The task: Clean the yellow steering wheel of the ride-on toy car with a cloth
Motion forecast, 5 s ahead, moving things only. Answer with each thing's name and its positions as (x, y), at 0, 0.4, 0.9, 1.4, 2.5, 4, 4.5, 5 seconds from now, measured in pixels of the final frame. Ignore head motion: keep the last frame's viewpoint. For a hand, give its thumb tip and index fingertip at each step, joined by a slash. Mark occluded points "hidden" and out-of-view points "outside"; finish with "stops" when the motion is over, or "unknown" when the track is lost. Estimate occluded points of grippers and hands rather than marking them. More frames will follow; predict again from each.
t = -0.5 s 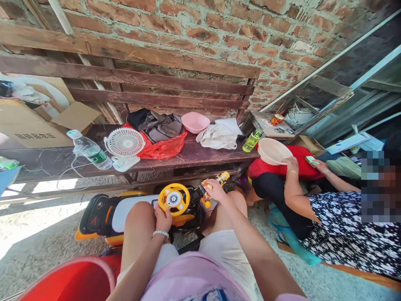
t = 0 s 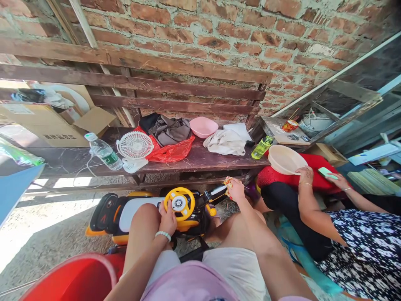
yellow and red patterned cloth: (227, 186) (217, 198) (217, 191) (221, 181) (224, 186) (227, 194) (203, 192) (209, 201)
left hand: (173, 213)/(170, 202) (171, 212)/(168, 199) (178, 212)/(177, 199) stops
right hand: (228, 186)/(226, 183) (217, 195)/(216, 195) (221, 183)/(221, 186) (219, 185)/(217, 180) (227, 192)/(222, 186) (225, 198)/(224, 190) (197, 202)/(198, 197) (208, 189)/(207, 191)

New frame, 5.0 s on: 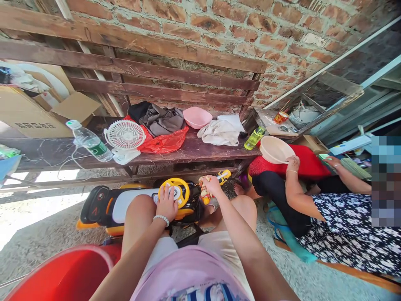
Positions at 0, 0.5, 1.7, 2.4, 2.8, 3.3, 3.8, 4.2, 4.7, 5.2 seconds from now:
yellow and red patterned cloth: (204, 190) (220, 203) hidden (214, 191) (209, 190) (199, 189) (213, 189) (190, 175) (197, 192) (194, 195)
right hand: (203, 179)/(202, 180) (218, 194)/(216, 193) unknown

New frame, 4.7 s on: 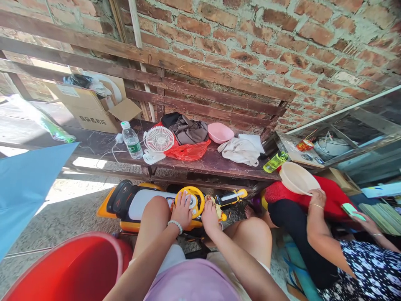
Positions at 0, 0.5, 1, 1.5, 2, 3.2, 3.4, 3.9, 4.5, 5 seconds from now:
yellow and red patterned cloth: (211, 205) (208, 206) (210, 206) (211, 203) (199, 227) (205, 215) (204, 217) (205, 214) (203, 223) (203, 220)
right hand: (205, 211)/(202, 200) (207, 216)/(203, 208) (208, 218)/(203, 205) (209, 218)/(206, 202) (203, 233)/(197, 219) (207, 220)/(208, 205) (205, 224)/(204, 210) (205, 215)/(201, 203) (207, 225)/(202, 216) (207, 227)/(201, 219)

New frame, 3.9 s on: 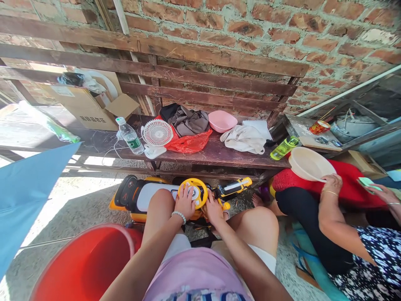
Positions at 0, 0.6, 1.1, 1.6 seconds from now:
yellow and red patterned cloth: (209, 203) (208, 212) (208, 209) (208, 206)
right hand: (209, 205)/(205, 193) (211, 214)/(206, 205) (212, 216)/(206, 209) (210, 213)/(206, 203)

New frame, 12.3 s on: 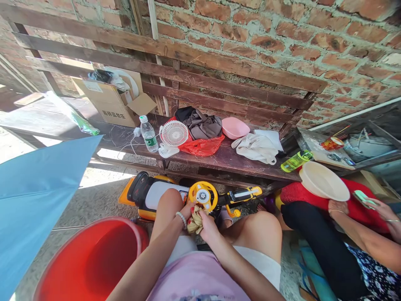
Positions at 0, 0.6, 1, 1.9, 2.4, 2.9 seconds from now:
yellow and red patterned cloth: hidden (196, 196) (206, 211) (206, 196) (206, 213) (198, 182)

